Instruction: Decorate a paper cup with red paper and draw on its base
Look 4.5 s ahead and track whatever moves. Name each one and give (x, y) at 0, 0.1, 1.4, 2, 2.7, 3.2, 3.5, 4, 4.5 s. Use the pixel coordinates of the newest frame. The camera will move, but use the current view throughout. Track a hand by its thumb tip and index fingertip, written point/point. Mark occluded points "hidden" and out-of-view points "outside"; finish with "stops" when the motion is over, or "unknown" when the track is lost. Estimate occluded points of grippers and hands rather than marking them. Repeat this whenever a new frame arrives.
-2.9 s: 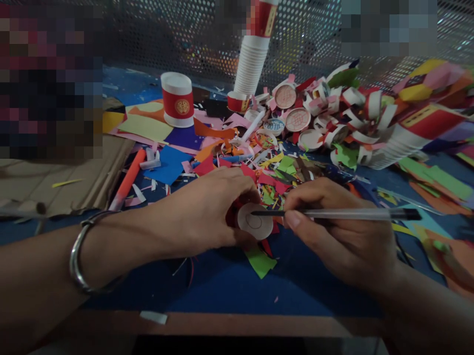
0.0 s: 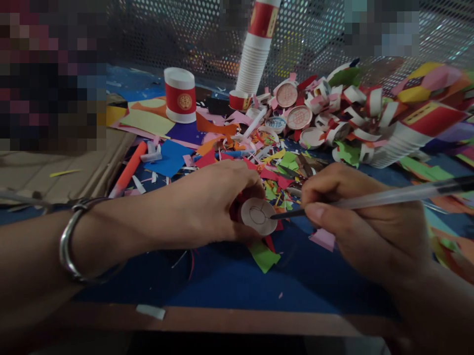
clear pen with black ends: (374, 200) (370, 194) (373, 206) (354, 207) (339, 195) (324, 196) (341, 188) (340, 187) (339, 193)
left hand: (265, 237)/(261, 212) (270, 242)/(261, 216) (263, 238)/(259, 214) (260, 237)/(259, 213) (271, 242)/(261, 212) (271, 241)/(256, 212) (265, 240)/(260, 209) (252, 235)/(257, 207) (266, 247)/(261, 211)
right hand: (307, 202)/(307, 214) (306, 200)/(310, 213) (302, 208)/(306, 228) (294, 208)/(297, 224) (292, 196)/(288, 208) (281, 197)/(281, 207) (293, 189)/(293, 201) (293, 188)/(292, 199) (290, 193)/(289, 200)

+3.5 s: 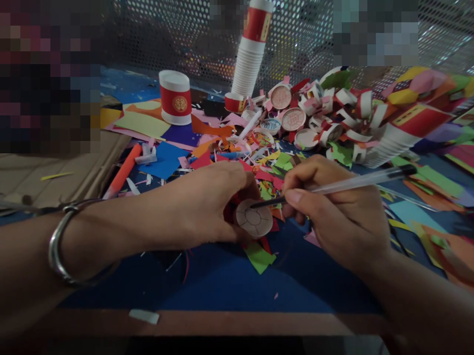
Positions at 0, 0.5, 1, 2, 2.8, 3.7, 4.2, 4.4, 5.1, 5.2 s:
clear pen with black ends: (333, 187) (332, 187) (331, 193) (328, 180) (341, 199) (339, 216) (341, 215) (345, 208) (345, 211) (346, 220)
left hand: (261, 241)/(255, 210) (248, 236)/(253, 208) (262, 247)/(256, 211) (252, 243)/(255, 208) (257, 239)/(253, 210) stops
right hand: (287, 190)/(287, 201) (287, 188)/(286, 199) (284, 193)/(283, 201) (287, 187)/(290, 202) (294, 197)/(289, 206) (290, 205)/(283, 211) (296, 203)/(286, 213) (297, 200)/(288, 211) (295, 201)/(288, 213) (294, 202)/(288, 214)

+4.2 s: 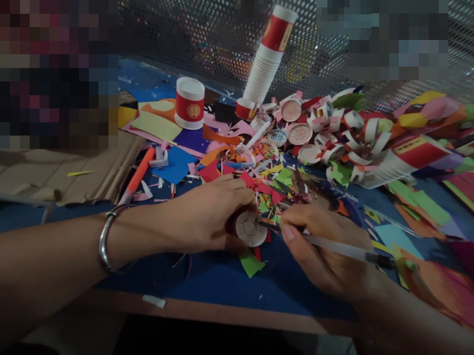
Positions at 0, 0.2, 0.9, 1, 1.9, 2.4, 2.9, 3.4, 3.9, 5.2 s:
clear pen with black ends: (324, 244) (328, 239) (328, 241) (326, 248) (331, 254) (334, 253) (333, 255) (341, 249) stops

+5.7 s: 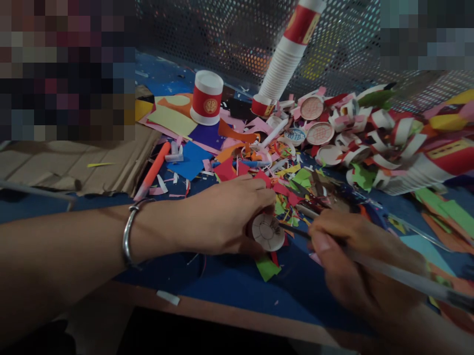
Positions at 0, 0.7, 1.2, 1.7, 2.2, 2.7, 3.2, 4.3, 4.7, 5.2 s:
paper cup decorated with red paper: (266, 231) (262, 214) (263, 217) (263, 217) (263, 216) (263, 216) (263, 216) (276, 197) (285, 197) (269, 190)
clear pen with black ends: (379, 266) (377, 238) (352, 241) (353, 218) (333, 214) (342, 235) (338, 216) (341, 207) (349, 209) (380, 233)
left hand: (269, 254)/(270, 225) (264, 240)/(266, 208) (264, 242)/(261, 209) (264, 242)/(265, 213) (262, 241)/(257, 215) (267, 241)/(260, 211) (266, 245)/(260, 217) (266, 207)/(283, 181) (305, 214)/(294, 197) (280, 197)/(268, 191)
right hand: (323, 232)/(312, 239) (332, 216)/(304, 218) (311, 218)/(302, 239) (311, 202)/(301, 238) (298, 202)/(277, 216) (306, 216)/(293, 234) (301, 201)/(289, 235) (299, 187)/(304, 183) (307, 187)/(309, 181) (343, 208)/(317, 202)

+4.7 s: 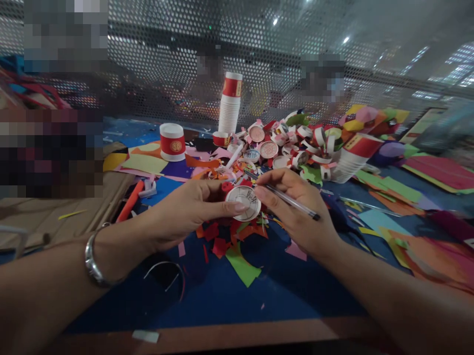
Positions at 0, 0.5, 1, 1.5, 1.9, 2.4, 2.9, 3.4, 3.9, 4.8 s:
paper cup decorated with red paper: (241, 203) (231, 201) (231, 202) (232, 205) (233, 207) (234, 206) (234, 209) (236, 212) (235, 209) (235, 207)
clear pen with black ends: (289, 199) (305, 209) (301, 214) (301, 217) (302, 218) (302, 224) (303, 225) (305, 226) (303, 228) (302, 230)
left hand: (254, 211)/(250, 201) (238, 204)/(231, 203) (237, 204)/(227, 207) (240, 207)/(229, 206) (241, 210)/(232, 209) (243, 210)/(232, 209) (244, 212)/(236, 209) stops
right hand: (254, 190)/(259, 186) (277, 198)/(262, 199) (270, 204)/(258, 204) (271, 206)/(259, 206) (269, 208)/(258, 209) (269, 210)/(258, 212) (271, 210)/(259, 213) (270, 210)/(258, 213) (271, 213)/(258, 217) (271, 216)/(257, 219)

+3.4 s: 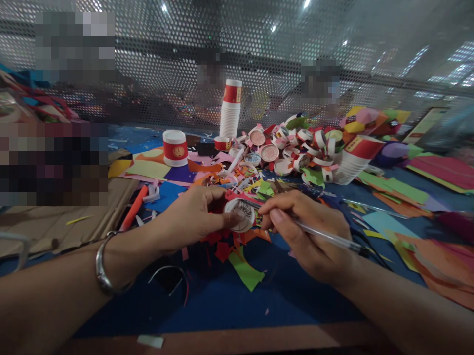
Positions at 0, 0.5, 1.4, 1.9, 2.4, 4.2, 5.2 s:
clear pen with black ends: (307, 229) (305, 231) (304, 233) (309, 231) (312, 231) (311, 233) (320, 236)

